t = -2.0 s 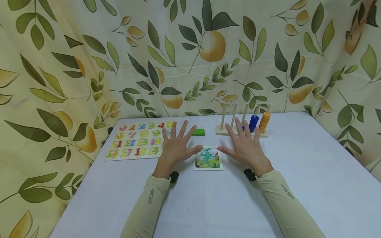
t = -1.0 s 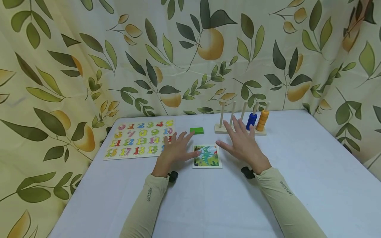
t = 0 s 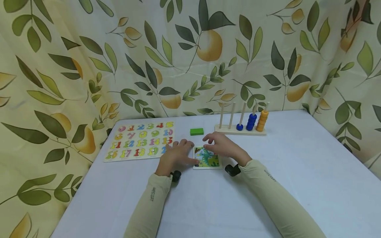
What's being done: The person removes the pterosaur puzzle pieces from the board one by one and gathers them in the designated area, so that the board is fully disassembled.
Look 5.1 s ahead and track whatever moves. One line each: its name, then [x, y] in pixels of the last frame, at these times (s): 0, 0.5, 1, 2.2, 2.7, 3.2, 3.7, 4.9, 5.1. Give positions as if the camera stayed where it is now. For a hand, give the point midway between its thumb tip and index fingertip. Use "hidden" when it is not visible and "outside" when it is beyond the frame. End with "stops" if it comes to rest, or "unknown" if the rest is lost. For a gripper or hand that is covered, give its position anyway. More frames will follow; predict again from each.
corner puzzle piece with dark green leaves: [199, 150] [199, 150] [199, 150] [202, 145] [218, 136] [227, 142] stops
right hand: [210, 144] [204, 152] [203, 153] [209, 142] [225, 134] [234, 140] [234, 142] [209, 152] [209, 152]

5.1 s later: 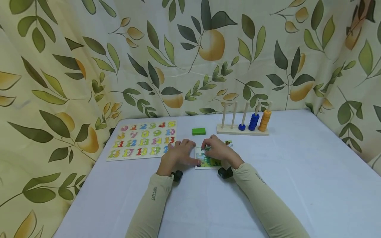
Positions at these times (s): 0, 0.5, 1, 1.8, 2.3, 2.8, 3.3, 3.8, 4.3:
edge puzzle piece with teal pterosaur head: [208, 149] [207, 150] [208, 149] [208, 148] [225, 139] [240, 139] [242, 142] [240, 142] [239, 143]
right hand: [211, 152] [212, 150] [212, 151] [212, 148] [232, 138] [247, 137] [250, 140] [249, 142] [245, 140]

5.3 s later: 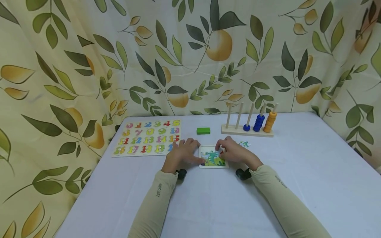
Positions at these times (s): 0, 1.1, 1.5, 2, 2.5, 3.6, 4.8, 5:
pale corner puzzle piece with red spot: [220, 149] [219, 149] [222, 145] [241, 138] [256, 138] [257, 145] stops
right hand: [224, 153] [225, 147] [230, 144] [248, 135] [262, 134] [265, 143] [235, 141] [224, 145]

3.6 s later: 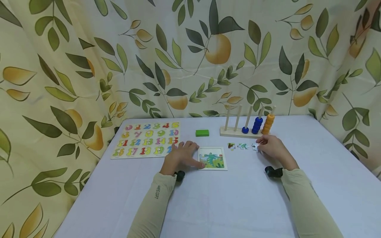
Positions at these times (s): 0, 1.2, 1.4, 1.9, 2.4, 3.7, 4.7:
pale blue edge puzzle piece: [204, 157] [204, 157] [204, 157] [203, 157] [204, 157] [211, 149] [233, 153]
right hand: [264, 145] [233, 143] [222, 147] [212, 157] [213, 157] [222, 147] [242, 150]

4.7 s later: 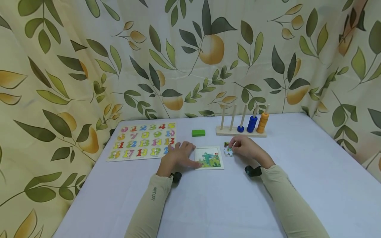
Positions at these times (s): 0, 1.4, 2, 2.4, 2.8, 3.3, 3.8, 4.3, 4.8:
puzzle piece with teal pterosaur body: [208, 157] [208, 157] [208, 157] [208, 156] [208, 157] [208, 157] [208, 154] [234, 143] [244, 146]
right hand: [237, 149] [235, 147] [217, 151] [213, 156] [214, 158] [214, 159] [215, 152] [242, 140] [252, 142]

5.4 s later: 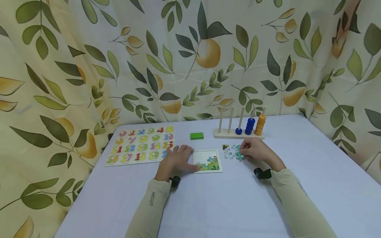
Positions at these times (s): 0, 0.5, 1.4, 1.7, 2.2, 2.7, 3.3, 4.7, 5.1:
green and blue edge puzzle piece: [214, 160] [214, 160] [214, 160] [214, 160] [214, 161] [214, 160] [220, 156] [254, 147] [253, 154]
right hand: [247, 152] [247, 153] [224, 152] [218, 158] [221, 162] [221, 160] [227, 154] [261, 145] [260, 151]

